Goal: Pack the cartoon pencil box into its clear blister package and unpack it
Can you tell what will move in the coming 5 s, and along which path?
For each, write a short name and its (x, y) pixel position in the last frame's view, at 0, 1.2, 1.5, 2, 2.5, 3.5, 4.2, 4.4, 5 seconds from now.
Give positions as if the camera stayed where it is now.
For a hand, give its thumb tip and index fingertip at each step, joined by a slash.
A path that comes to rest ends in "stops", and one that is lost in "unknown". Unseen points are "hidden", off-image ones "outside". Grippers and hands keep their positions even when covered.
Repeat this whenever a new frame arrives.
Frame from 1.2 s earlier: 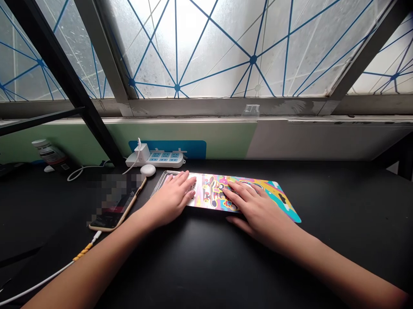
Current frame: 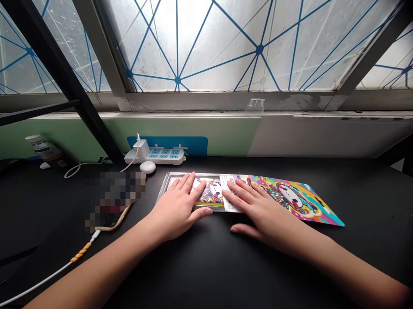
colorful cartoon backing card: (276, 198) (293, 205) (245, 250) (225, 219) (223, 221) stops
clear plastic blister tray: (206, 191) (198, 179) (207, 179) (216, 179) (215, 181) (213, 183) stops
cartoon pencil box: (205, 191) (196, 179) (204, 180) (212, 180) (213, 180) (214, 182) (212, 184) (212, 184) (221, 231)
left hand: (212, 209)/(205, 182) (194, 187)/(191, 172) (195, 183)/(196, 168) (196, 201)/(198, 176) unknown
right hand: (235, 221)/(224, 191) (263, 205)/(234, 191) (212, 286)/(193, 261) (190, 249)/(180, 224) (189, 251)/(182, 225) (230, 189)/(229, 174) (231, 195)/(236, 179) (234, 191)/(235, 178) (283, 250)/(258, 235)

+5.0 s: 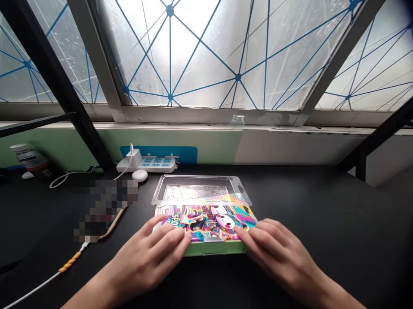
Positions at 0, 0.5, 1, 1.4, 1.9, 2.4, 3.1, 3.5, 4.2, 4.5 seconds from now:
cartoon pencil box: (205, 229) (208, 230) (216, 237) (216, 237) (216, 233) (212, 225) (216, 228) (211, 229) (213, 227) (214, 226)
left hand: (170, 244)/(194, 238) (164, 248)/(174, 216) (165, 250)/(167, 205) (164, 250)/(164, 197) (171, 244)/(172, 212) (172, 236)/(174, 214) (177, 234)/(178, 205) (179, 264)/(177, 203) (174, 249)/(180, 211) (161, 238)/(173, 209)
right hand: (255, 243)/(234, 230) (243, 252)/(234, 225) (253, 227)/(243, 217) (249, 207)/(243, 214) (256, 219)/(251, 217) (251, 239)/(244, 220) (244, 216)/(239, 209) (217, 216)/(213, 213) (215, 211)/(208, 210) (231, 284)/(233, 284)

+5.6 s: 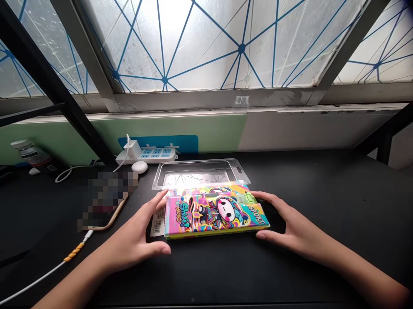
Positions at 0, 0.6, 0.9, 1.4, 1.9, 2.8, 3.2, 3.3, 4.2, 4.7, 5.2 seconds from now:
colorful cartoon backing card: (205, 209) (205, 209) (205, 209) (205, 209) (205, 207) (223, 212) (233, 223) (245, 203) (272, 204) (275, 196) (278, 194)
clear plastic blister tray: (200, 174) (200, 174) (200, 174) (203, 174) (204, 173) (190, 171) (189, 177) (186, 181) (188, 196) stops
cartoon pencil box: (216, 215) (203, 169) (200, 172) (202, 174) (200, 173) (186, 171) (185, 177) (183, 181) (184, 197) stops
left hand: (168, 241)/(165, 190) (181, 184)/(164, 153) (180, 181)/(170, 160) (178, 180)/(176, 168) (181, 190)/(182, 171) (185, 189)/(183, 168) (182, 184)/(182, 179) (183, 187)/(183, 184) (190, 201)/(192, 187) (187, 206)/(191, 186) (185, 207)/(192, 185)
right hand: (260, 229)/(253, 193) (239, 184)/(239, 161) (228, 179)/(228, 161) (232, 178)/(228, 171) (221, 242)/(202, 205) (221, 199)/(226, 193) (229, 193)/(240, 185) (236, 185)/(246, 182) (237, 182)/(246, 191) (242, 175)/(254, 184) (244, 172)/(255, 181)

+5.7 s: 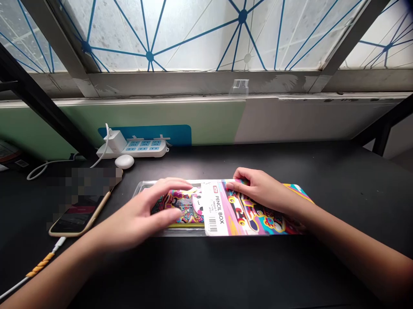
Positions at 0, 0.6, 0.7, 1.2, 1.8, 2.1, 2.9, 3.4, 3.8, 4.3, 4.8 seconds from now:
colorful cartoon backing card: (261, 208) (270, 202) (260, 204) (211, 207) (211, 207) (211, 207) (199, 190) (199, 211) (204, 215) (203, 202) (200, 172)
clear plastic blister tray: (190, 207) (205, 209) (203, 209) (201, 211) hidden hidden (196, 177) (196, 194) (202, 198) (202, 191) (200, 182)
cartoon pencil box: (187, 207) (201, 209) (200, 208) hidden hidden hidden (193, 175) (195, 191) (200, 196) (200, 190) (198, 182)
left hand: (178, 206)/(190, 188) (132, 171)/(155, 159) (127, 170)/(153, 158) (124, 168)/(151, 158) (157, 181)/(157, 165) (158, 179)/(160, 167) (125, 163)/(140, 182) (161, 197)/(170, 190) (170, 215)/(180, 183) (165, 203)/(183, 177) (164, 189)/(160, 163)
right hand: (227, 184)/(238, 188) (239, 195)/(243, 181) (229, 195)/(234, 181) (159, 203)/(175, 183) (221, 181)/(227, 187) (220, 183)/(232, 189) (232, 185)/(239, 186) (229, 207)/(219, 206) (220, 220)/(203, 203) (225, 198)/(223, 167) (229, 190)/(228, 172)

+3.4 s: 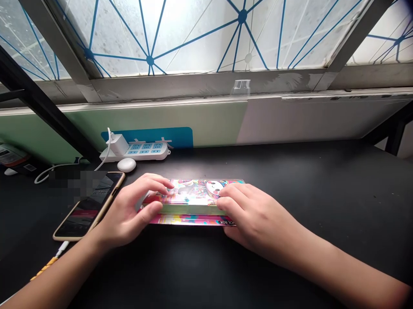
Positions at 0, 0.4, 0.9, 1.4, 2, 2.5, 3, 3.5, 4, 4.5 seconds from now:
colorful cartoon backing card: (200, 216) (206, 220) (205, 206) (200, 176) (200, 192) (232, 196) (231, 195) (229, 196) (251, 188) (256, 186)
clear plastic blister tray: (197, 199) (203, 202) (203, 195) (199, 187) hidden hidden hidden (212, 200) (176, 187) (174, 188)
cartoon pencil box: (196, 196) (201, 201) (201, 194) (199, 186) hidden hidden hidden hidden (179, 185) (176, 186)
left hand: (161, 202)/(170, 194) (171, 219)/(181, 187) (166, 208)/(183, 181) (164, 194)/(160, 168) (167, 199)/(166, 192) (169, 191)/(172, 176) (171, 191)/(171, 173) (165, 186)/(167, 180) (134, 177)/(140, 171) (174, 196)/(179, 179)
right hand: (230, 213)/(220, 211) (222, 225)/(205, 208) (227, 202)/(225, 170) (231, 195)/(229, 176) (225, 207)/(207, 192) (212, 224)/(199, 192) (208, 222)/(195, 191) (205, 227)/(194, 189) (240, 205)/(226, 180) (225, 198)/(209, 180)

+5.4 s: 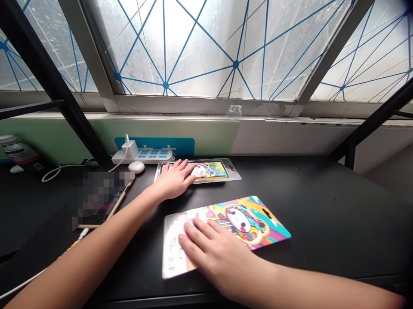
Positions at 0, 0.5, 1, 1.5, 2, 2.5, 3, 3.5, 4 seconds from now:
colorful cartoon backing card: (225, 232) (196, 208) stops
clear plastic blister tray: (197, 172) (193, 175) (193, 174) (193, 174) (187, 175) stops
cartoon pencil box: (195, 171) (189, 174) (190, 173) (194, 173) (186, 171) (196, 219) (203, 221) (200, 214) (202, 215)
left hand: (195, 176)/(194, 165) (190, 179)/(190, 168) (187, 178)/(188, 168) (185, 176)/(185, 165) (164, 181)/(169, 171) (160, 237)/(167, 210) (162, 241)/(157, 190) (158, 221)/(158, 202) (160, 215)/(159, 203)
right hand: (194, 255)/(180, 234) (165, 224)/(162, 208) (184, 185)/(187, 189) (203, 181)/(204, 169) (212, 177)/(209, 171) (229, 233)/(223, 217) (231, 195)/(228, 197) (241, 227)/(231, 197) (229, 200)/(230, 192)

